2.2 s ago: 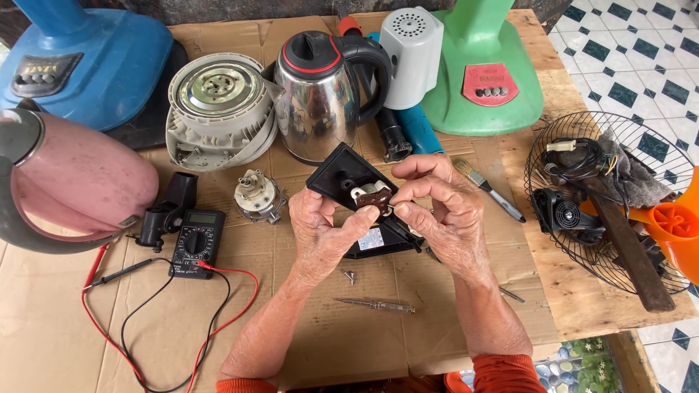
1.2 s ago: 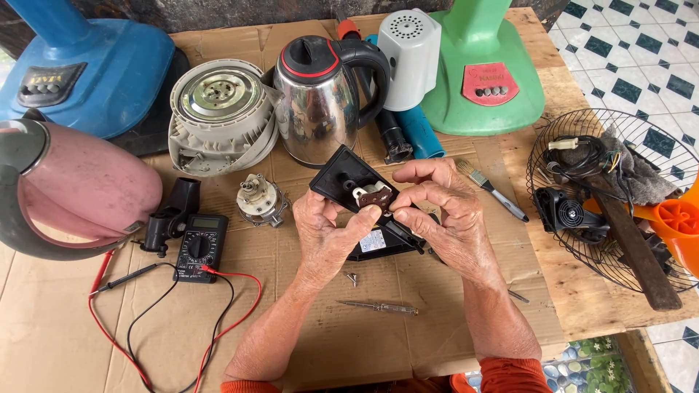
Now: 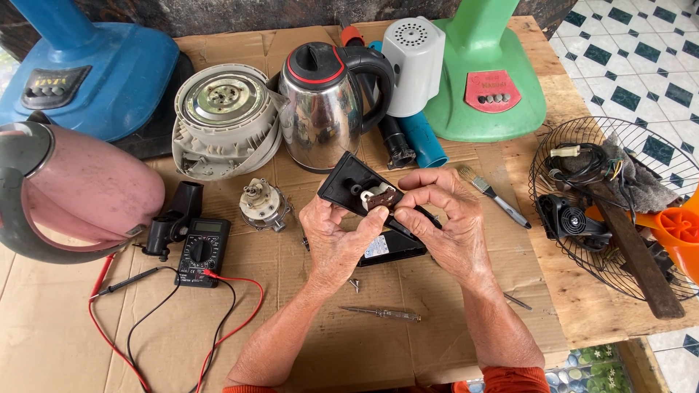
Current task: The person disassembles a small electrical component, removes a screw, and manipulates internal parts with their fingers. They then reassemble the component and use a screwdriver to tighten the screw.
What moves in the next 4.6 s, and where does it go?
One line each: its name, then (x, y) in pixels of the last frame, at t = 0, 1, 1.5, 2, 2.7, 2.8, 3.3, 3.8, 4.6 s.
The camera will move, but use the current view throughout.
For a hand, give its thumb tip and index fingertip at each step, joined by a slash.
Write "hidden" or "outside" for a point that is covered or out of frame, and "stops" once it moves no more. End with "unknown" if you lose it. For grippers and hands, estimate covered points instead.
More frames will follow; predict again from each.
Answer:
black plastic cover with brown and white switch: (366, 194) (366, 193) (364, 192) (356, 195) (337, 211) (334, 212) (320, 212) stops
left hand: (387, 212)/(361, 187) (391, 206)/(366, 187) (387, 205)/(362, 189) (380, 208)/(353, 190) (364, 218)/(334, 205) (361, 223)/(331, 207) (342, 226)/(320, 213) (348, 222)/(320, 211) (344, 221)/(314, 208)
right hand: (394, 209)/(398, 208) (393, 205)/(397, 208) (390, 203)/(394, 207) (384, 208)/(386, 209) (368, 218)/(369, 222) (365, 220)/(366, 224) (351, 224)/(347, 222) (352, 224)/(352, 224) (346, 224)/(345, 222)

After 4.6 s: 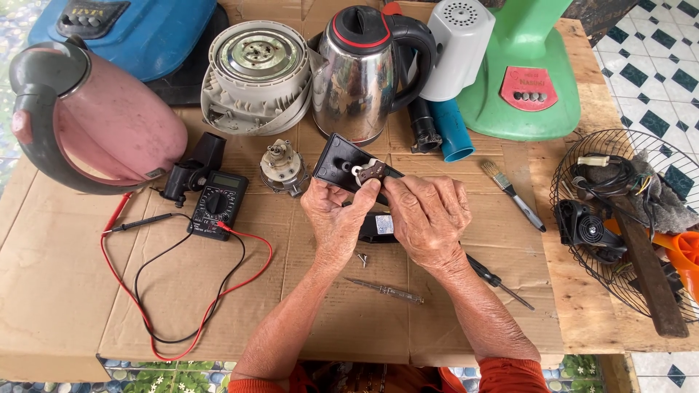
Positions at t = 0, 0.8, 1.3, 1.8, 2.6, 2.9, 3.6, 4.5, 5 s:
black plastic cover with brown and white switch: (356, 171) (355, 173) (354, 175) (351, 174) (356, 178) (356, 181) (347, 187) (354, 191) (355, 193)
left hand: (379, 184)/(352, 167) (369, 187)/(349, 174) (368, 189)/(349, 176) (370, 185)/(348, 172) (377, 189)/(354, 177) (367, 197)/(350, 186) (363, 196)/(344, 184) (372, 200)/(351, 186) (370, 199)/(349, 184)
right hand: (390, 183)/(388, 180) (386, 185)/(383, 183) (383, 186)/(387, 186) (386, 186)/(382, 185) (380, 192)/(388, 194) (379, 188)/(382, 188) (371, 191)/(374, 191) (373, 197)/(380, 200) (378, 195)/(383, 200)

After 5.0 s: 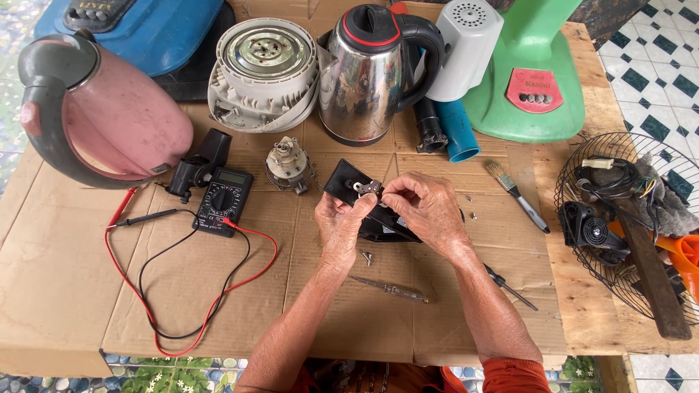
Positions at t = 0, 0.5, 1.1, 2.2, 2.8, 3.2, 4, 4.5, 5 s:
clear-handled tester screwdriver: (393, 288) (393, 288) (393, 288) (391, 281) (445, 280) (448, 278) (437, 183) (432, 184) (428, 183)
right hand: (384, 195)/(389, 200) (386, 199)/(392, 201) (387, 197)/(391, 201) (411, 286)/(416, 276) (447, 287)/(450, 273) (438, 290)/(433, 271) (441, 184)/(463, 171) (434, 182)/(451, 164) (427, 181)/(442, 163)

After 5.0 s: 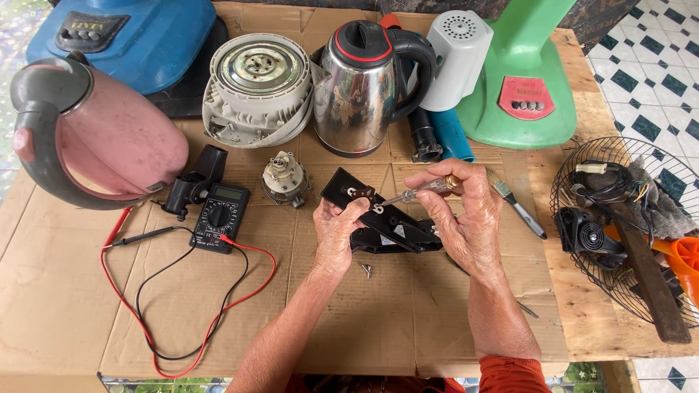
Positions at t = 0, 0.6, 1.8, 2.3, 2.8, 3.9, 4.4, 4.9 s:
clear-handled tester screwdriver: (417, 192) (413, 193) (400, 203) (397, 201) (398, 196) (401, 205) stops
right hand: (418, 189)/(431, 171) (414, 189)/(426, 170) (394, 198)/(401, 179) (385, 198)/(403, 181) (393, 194)/(403, 179) (398, 199)/(407, 184) (396, 195)/(402, 182) (396, 201)/(403, 187)

